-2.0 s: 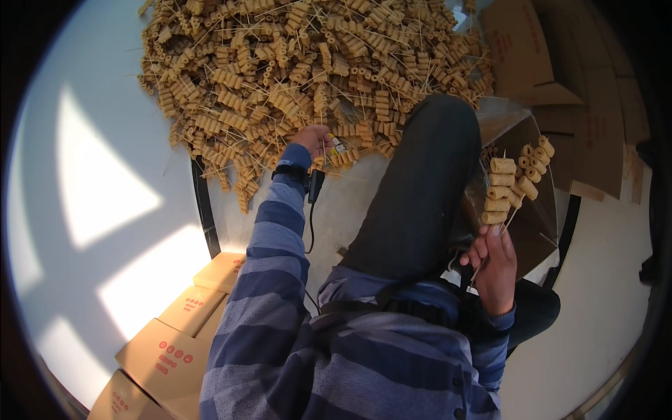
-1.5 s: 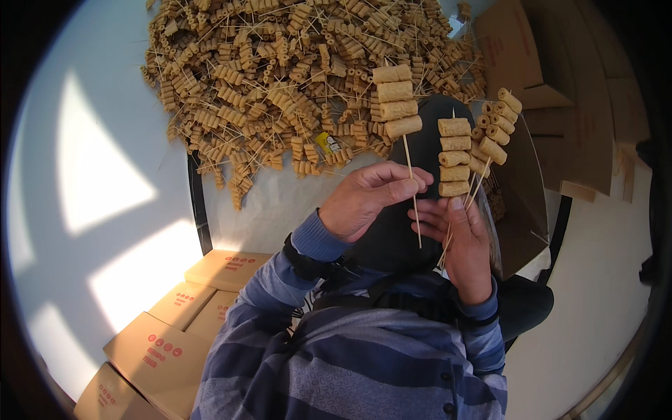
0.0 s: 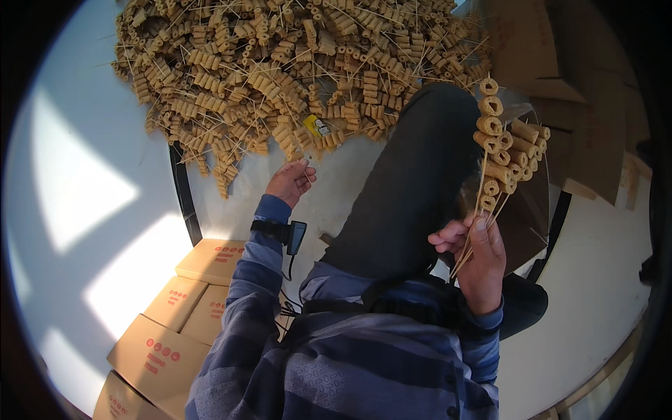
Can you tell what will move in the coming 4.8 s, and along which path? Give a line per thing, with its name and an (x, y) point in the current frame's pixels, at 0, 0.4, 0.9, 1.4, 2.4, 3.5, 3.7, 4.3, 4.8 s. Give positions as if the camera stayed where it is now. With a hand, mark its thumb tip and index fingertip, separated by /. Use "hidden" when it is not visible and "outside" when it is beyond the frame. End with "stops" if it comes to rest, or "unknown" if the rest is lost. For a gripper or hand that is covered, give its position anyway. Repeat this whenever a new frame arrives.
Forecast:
bunch of fried roll skewers: (511, 163) (519, 175) (544, 214) (545, 229) (534, 239) (491, 203) (483, 195) (495, 192) (501, 194)
skewer with four fried rolls: (489, 115) (482, 119) (533, 168) (536, 188) (532, 218) (442, 172) (427, 167) (442, 170) (448, 176)
skewer with five fried rolls: (286, 141) (440, 119) (527, 192) (535, 236) (535, 257) (318, 191) (319, 178) hidden hidden
left hand: (302, 161)/(305, 164) (437, 187)/(452, 179) (509, 231)/(514, 204) (525, 250)/(530, 205) (527, 225)/(533, 201) (317, 197)/(312, 197) (315, 183)/(307, 181) (349, 152)/(338, 134) (333, 171)/(321, 155)
right hand: (484, 218)/(465, 223) (479, 236)/(459, 230) (498, 258)/(483, 260) (500, 275)/(485, 273) (489, 291)/(476, 285) (466, 260)/(456, 263) (458, 254)/(449, 257) (466, 250)/(458, 252) (471, 250)/(464, 251)

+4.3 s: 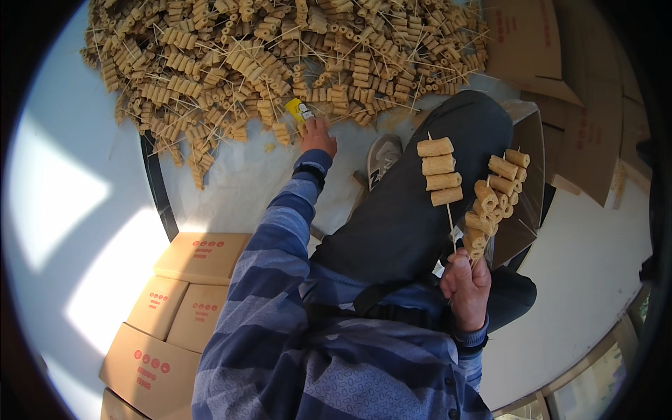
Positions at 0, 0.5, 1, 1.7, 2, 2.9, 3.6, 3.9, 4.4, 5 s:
bunch of fried roll skewers: (495, 199) (498, 200) (498, 200) (517, 206) (516, 205) (524, 205) (543, 227) (550, 261) (528, 293) (527, 271)
skewer with four fried rolls: (440, 171) (445, 176) (443, 184) (491, 180) (488, 182) (501, 173) (524, 178) (576, 203) (616, 224) (611, 197)
small yellow packet: (299, 110) (302, 121) (289, 119) stops
left hand: (333, 138)/(322, 118) (315, 158)/(303, 140) (294, 123)/(291, 110) (305, 113)/(313, 93) (354, 119)/(365, 102) (319, 133)/(321, 118) (514, 246)/(512, 224) (546, 267)/(534, 262) (601, 223)/(590, 223) (610, 184)/(600, 155)
right hand: (461, 256)/(452, 257) (465, 255)/(458, 254) (467, 255)/(461, 253) (491, 253)/(479, 254) (490, 252)/(477, 254) (498, 249)/(485, 250) (498, 266)/(485, 258) (513, 285)/(503, 268) (508, 302)/(501, 293) (509, 286)/(501, 273)

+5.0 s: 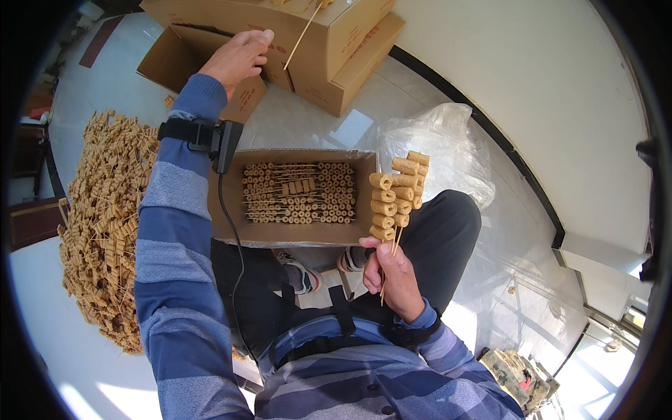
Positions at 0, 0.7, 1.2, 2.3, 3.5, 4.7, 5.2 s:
bunch of fried roll skewers: (398, 194) (371, 196) (343, 213) (256, 238) (227, 274) (291, 257) (282, 264)
skewer with five fried rolls: (264, 309) (264, 309) (264, 309) hidden (184, 311) (218, 316) (221, 318)
skewer with five fried rolls: hidden hidden (243, 289) (252, 286) (212, 292) (205, 287) (204, 279)
left hand: (272, 31)/(263, 37) (191, 320)/(194, 315) (252, 319)/(253, 318) (237, 275)/(236, 278) (231, 337)/(238, 334) (199, 312)/(204, 278) (200, 304)/(208, 276)
right hand: (385, 244)/(362, 246) (364, 246)/(344, 239) (355, 252)/(340, 242) (279, 282)/(276, 277) (261, 317)/(261, 316) (304, 320)/(304, 316) (302, 325)/(293, 315)

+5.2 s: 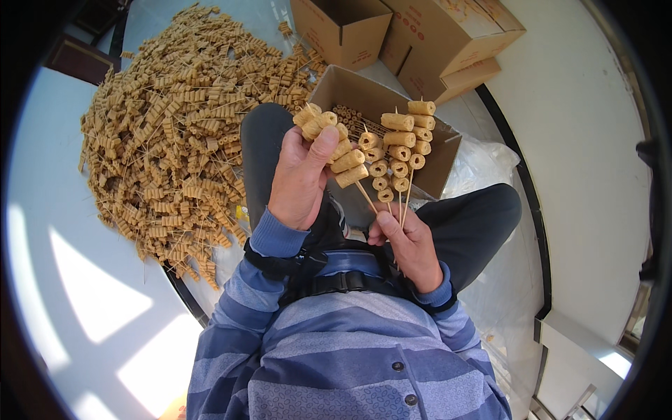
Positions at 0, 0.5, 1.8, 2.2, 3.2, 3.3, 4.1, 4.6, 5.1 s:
bunch of fried roll skewers: (399, 149) (360, 143) (367, 147) (363, 147) (346, 151) (346, 151) (336, 154) (338, 158) (338, 151)
left hand: (325, 127)/(331, 122) (303, 135)/(318, 127) (315, 129)/(361, 128) (308, 133)/(354, 130) (304, 130)/(353, 126) (304, 131)/(350, 127) (289, 131)/(343, 122) (301, 133)/(345, 126) (311, 123)/(353, 118)
right hand: (384, 214)/(369, 210) (364, 210)/(359, 200) (383, 194)/(363, 215) (371, 193)/(358, 207) (371, 205)/(372, 213) (369, 206)/(374, 212) (382, 206)/(363, 218) (393, 188)/(403, 159) (313, 182)/(353, 116)

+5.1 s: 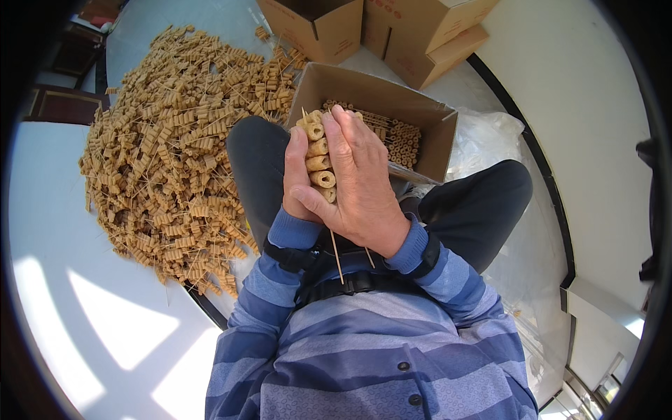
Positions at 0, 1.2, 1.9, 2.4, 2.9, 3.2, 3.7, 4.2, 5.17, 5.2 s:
bunch of fried roll skewers: (320, 155) (323, 141) (315, 111) (257, 101) (294, 67) (323, 69) (352, 70) (375, 80) (384, 138) (383, 139)
left hand: (288, 132)/(332, 117) (306, 137)/(331, 124) (290, 95)/(314, 89) (218, 92)/(240, 84) (300, 56)/(299, 71) (336, 64)/(330, 65) (364, 68)/(351, 58) (380, 94)/(370, 45) (374, 150)/(395, 112) (373, 150)/(395, 113)
right hand: (299, 193)/(327, 117) (329, 155)/(341, 114) (377, 105)/(366, 92) (390, 143)/(388, 141) (386, 143)/(382, 137) (386, 144)/(381, 135) (383, 142)/(377, 136) (379, 153)/(375, 151) (369, 154)/(364, 150) (370, 156)/(366, 151)

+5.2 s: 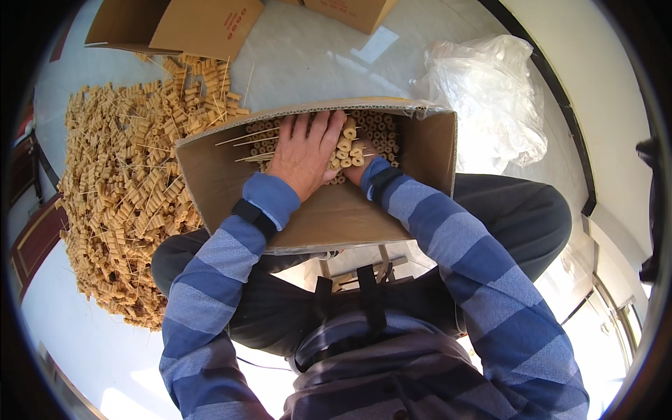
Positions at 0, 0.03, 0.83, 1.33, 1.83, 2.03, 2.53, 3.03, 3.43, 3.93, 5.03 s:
bunch of fried roll skewers: (338, 145) (338, 145) (337, 139) (335, 142) (334, 137) (334, 136) (331, 135) (330, 131) (325, 138) (318, 137) hidden
left hand: (330, 169)/(340, 111) (329, 168)/(340, 111) (321, 152)/(334, 110) (323, 162)/(328, 113) (323, 155)/(326, 108) (321, 153)/(326, 107) (316, 140)/(328, 108) (319, 149)/(329, 109) (321, 142)/(329, 112) (307, 128)/(304, 127) (271, 195)/(260, 181)
right hand: (330, 148)/(323, 141) (332, 149)/(326, 142) (345, 162)/(341, 153) (345, 160)/(336, 146) (346, 165)/(341, 155) (347, 167)/(344, 160) (344, 167)/(344, 160) (342, 156)/(338, 150) (343, 144)/(340, 134) (339, 140)/(345, 133) (355, 139)/(363, 132)

